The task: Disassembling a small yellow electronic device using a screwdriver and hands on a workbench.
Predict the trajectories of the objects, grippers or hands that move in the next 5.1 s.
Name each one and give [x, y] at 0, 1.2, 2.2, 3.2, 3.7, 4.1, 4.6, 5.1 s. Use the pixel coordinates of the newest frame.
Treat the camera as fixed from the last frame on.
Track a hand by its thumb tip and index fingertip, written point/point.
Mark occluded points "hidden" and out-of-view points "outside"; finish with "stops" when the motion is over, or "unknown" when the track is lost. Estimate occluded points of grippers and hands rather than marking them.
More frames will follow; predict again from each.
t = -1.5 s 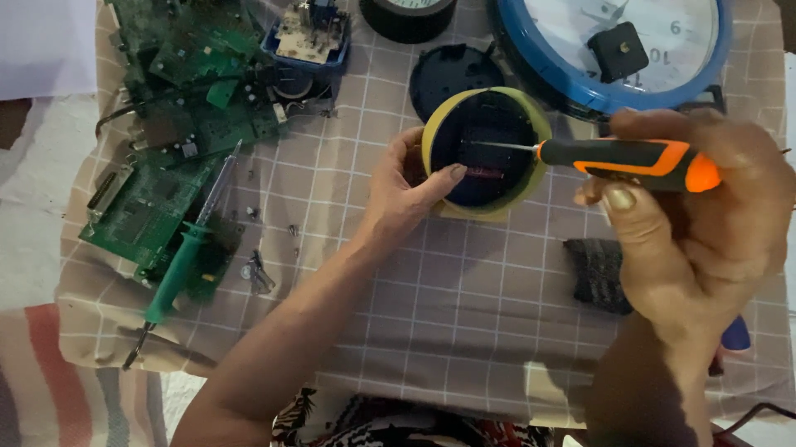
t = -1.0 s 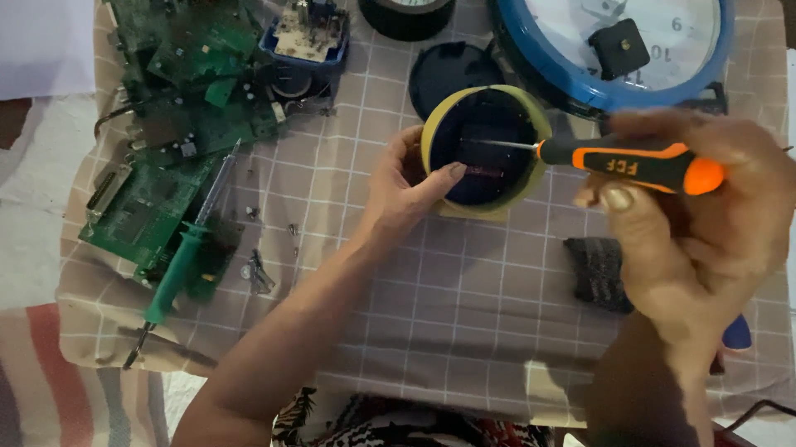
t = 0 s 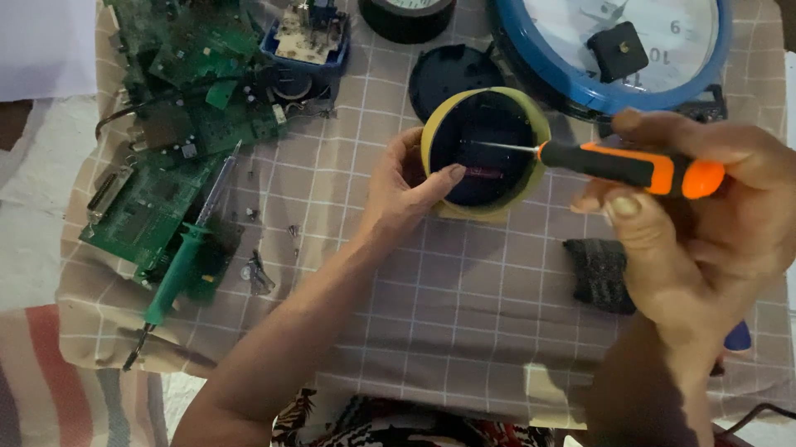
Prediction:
orange and black screwdriver: [595, 160] [593, 164] [587, 181] [598, 166] [597, 169] [624, 170] [673, 167] [663, 160]
right hand: [622, 191]/[689, 149] [600, 191]/[667, 142] [580, 206]/[665, 166] [596, 189]/[673, 142] [603, 197]/[677, 139] [638, 195]/[689, 149] [756, 160]/[745, 130] [705, 151]/[718, 120]

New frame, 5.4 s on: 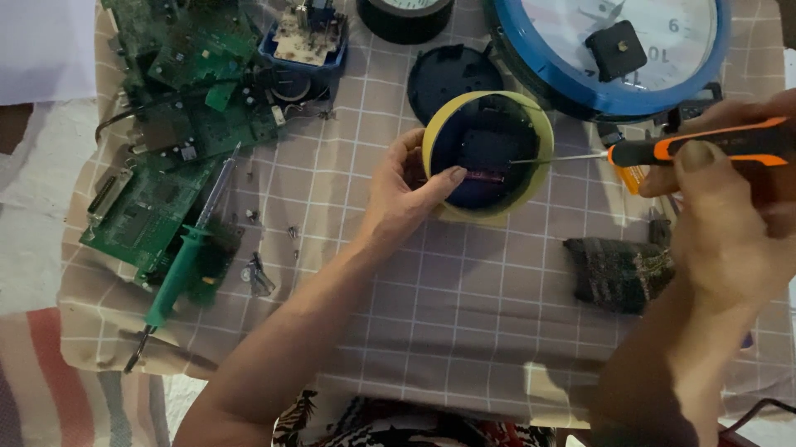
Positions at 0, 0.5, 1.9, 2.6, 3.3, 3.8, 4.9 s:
right hand: [697, 147]/[752, 103] [698, 149]/[756, 103] [685, 149]/[741, 109] [690, 149]/[745, 107] [684, 159]/[734, 120] [694, 152]/[748, 110] [687, 153]/[741, 109]

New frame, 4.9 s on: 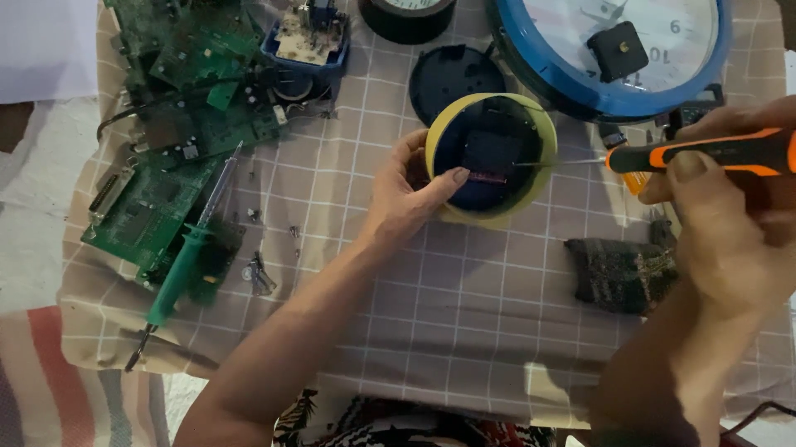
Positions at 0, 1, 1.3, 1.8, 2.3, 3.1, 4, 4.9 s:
orange and black screwdriver: [654, 158] [657, 154] [656, 155] [653, 164] [660, 146] [619, 144] [610, 150] [607, 155]
right hand: [689, 154]/[744, 111] [682, 156]/[756, 87] [715, 176]/[734, 94] [678, 176]/[732, 136] [701, 153]/[723, 106] [660, 163]/[729, 105] [645, 171]/[713, 121] [623, 177]/[686, 135]

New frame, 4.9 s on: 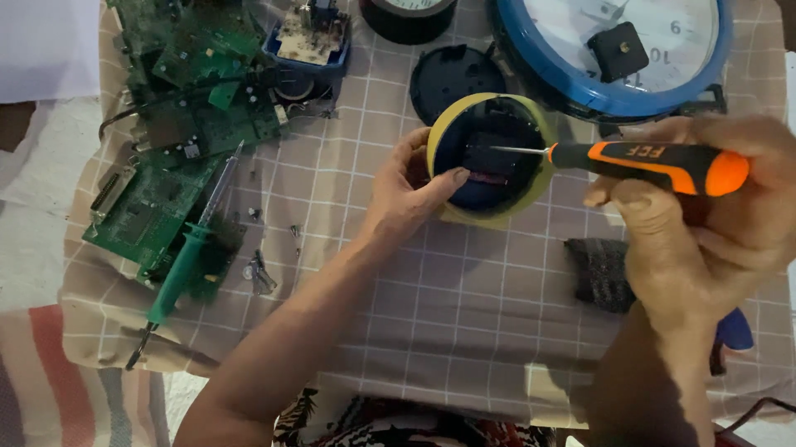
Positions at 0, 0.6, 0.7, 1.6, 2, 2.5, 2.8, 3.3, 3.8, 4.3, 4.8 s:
orange and black screwdriver: [612, 159] [617, 153] [616, 151] [609, 145] [612, 149] [613, 149] [614, 149] [613, 143] [609, 143] [611, 146] [614, 154]
right hand: [628, 181]/[692, 139] [646, 170]/[740, 95] [655, 173]/[745, 94] [643, 170]/[736, 107] [639, 162]/[709, 121] [646, 172]/[736, 84] [647, 172]/[728, 127] [662, 161]/[725, 102] [656, 170]/[720, 111] [646, 171]/[733, 103] [638, 170]/[709, 119]

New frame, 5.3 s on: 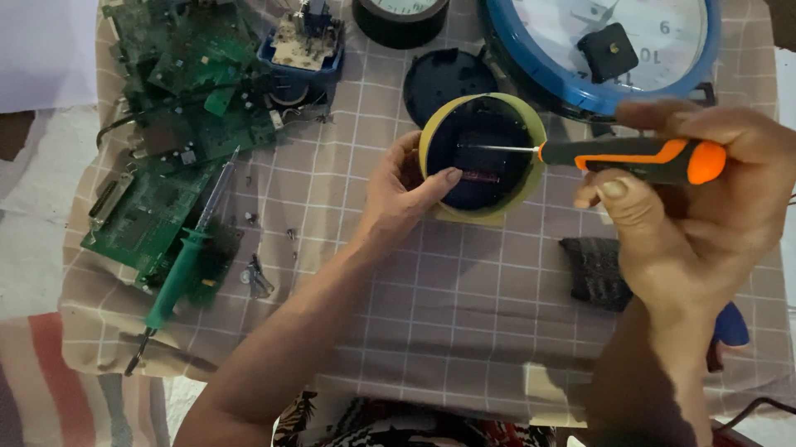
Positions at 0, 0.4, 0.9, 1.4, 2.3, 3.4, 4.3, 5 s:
orange and black screwdriver: [593, 155] [592, 156] [657, 156] [654, 152] [648, 148] [649, 150] [647, 145] [649, 133]
right hand: [609, 177]/[688, 126] [598, 181]/[677, 124] [727, 151]/[762, 110] [700, 144]/[747, 108] [687, 140]/[733, 100] [670, 154]/[731, 107] [701, 160]/[745, 79] [710, 147]/[748, 72]

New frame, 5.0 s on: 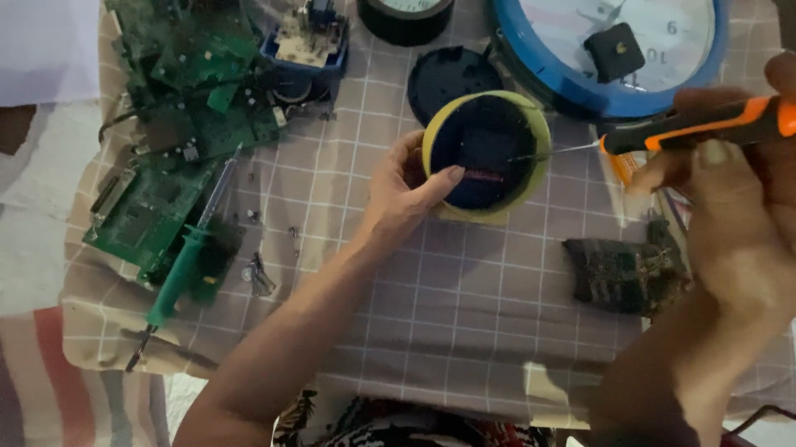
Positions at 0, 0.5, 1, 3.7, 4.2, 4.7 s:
orange and black screwdriver: [653, 134] [652, 153] [739, 202] [571, 200] [560, 216] [552, 258]
small yellow alarm clock: [486, 154] [486, 155] [485, 152] [478, 152] [479, 155] [463, 202]
right hand: [714, 149]/[754, 73] [662, 158]/[722, 111] [793, 144]/[718, 144] [552, 129]/[550, 133] [524, 171]/[540, 143] [511, 202]/[522, 198]

